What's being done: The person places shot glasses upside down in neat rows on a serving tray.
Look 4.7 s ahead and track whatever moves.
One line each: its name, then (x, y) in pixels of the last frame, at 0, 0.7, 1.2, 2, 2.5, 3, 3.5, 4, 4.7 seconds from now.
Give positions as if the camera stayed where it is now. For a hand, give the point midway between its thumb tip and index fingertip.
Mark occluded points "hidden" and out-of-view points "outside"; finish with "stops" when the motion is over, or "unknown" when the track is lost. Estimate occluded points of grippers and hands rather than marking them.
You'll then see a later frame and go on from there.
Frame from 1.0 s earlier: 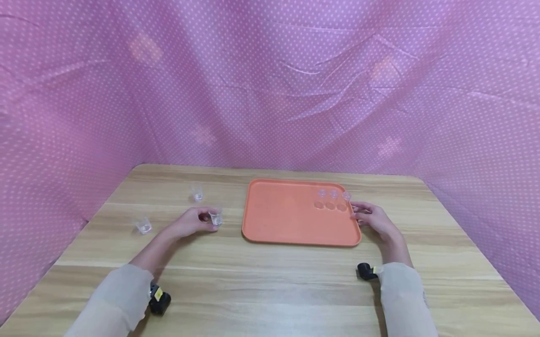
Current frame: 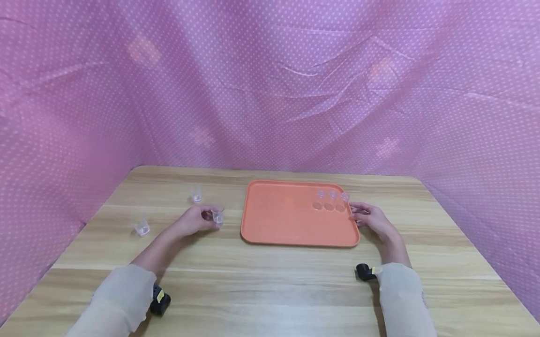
clear shot glass: (218, 215) (231, 201) (249, 193) (281, 191) (286, 187) (293, 187) (300, 195) (306, 198) (308, 200)
left hand: (217, 220) (230, 205) (248, 197) (277, 197) (283, 192) (288, 182) (297, 185) (304, 191) (307, 193)

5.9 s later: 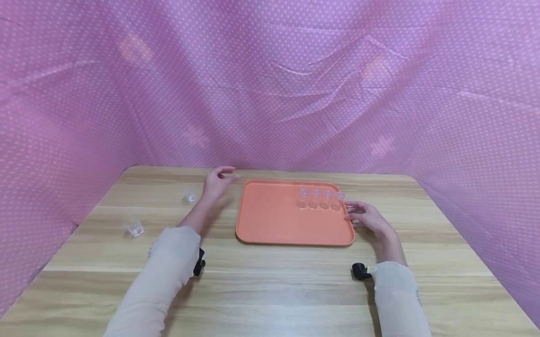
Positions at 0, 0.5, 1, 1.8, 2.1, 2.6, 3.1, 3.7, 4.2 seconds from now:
clear shot glass: (190, 195) (190, 195) (190, 195) (189, 195) (189, 194) (190, 196) (191, 195) (204, 191) (218, 187)
left hand: (233, 173) (207, 170) (190, 175) (190, 192) (190, 196) (189, 198) (189, 198) (202, 193) (215, 189)

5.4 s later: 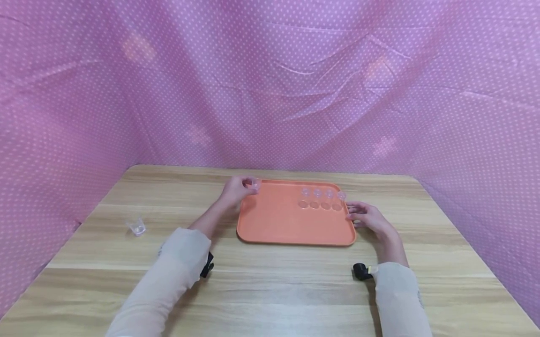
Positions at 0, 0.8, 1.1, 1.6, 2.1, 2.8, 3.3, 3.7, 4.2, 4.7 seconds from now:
clear shot glass: (256, 184) (282, 184) (285, 185) (283, 194) (292, 197) stops
left hand: (253, 187) (274, 189) (274, 186) (281, 185) (292, 190) (293, 192) (284, 187) (252, 177) (199, 179) (147, 192)

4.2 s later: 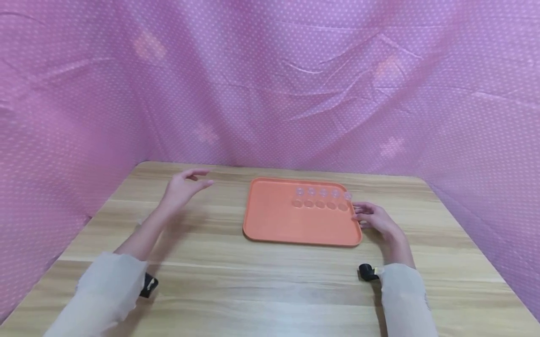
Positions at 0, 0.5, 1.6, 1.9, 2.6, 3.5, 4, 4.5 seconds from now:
clear shot glass: (146, 222) (146, 222) (145, 221) (145, 221) (146, 221) (157, 211) (175, 201) (195, 194)
left hand: (207, 176) (155, 189) (144, 222) (143, 225) (146, 223) (160, 214) (175, 203) (196, 196)

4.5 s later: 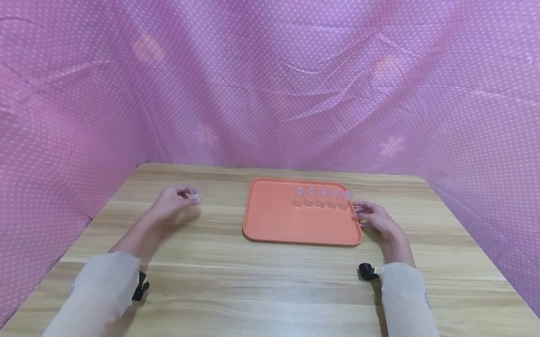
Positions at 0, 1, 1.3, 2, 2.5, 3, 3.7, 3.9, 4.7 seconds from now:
clear shot glass: (195, 195) (232, 189) (240, 188) (260, 189) (271, 187) (275, 188) (276, 193) (281, 195) (287, 196)
left hand: (196, 197) (233, 192) (240, 191) (260, 193) (264, 189) (265, 187) (275, 186) (279, 187) (284, 191)

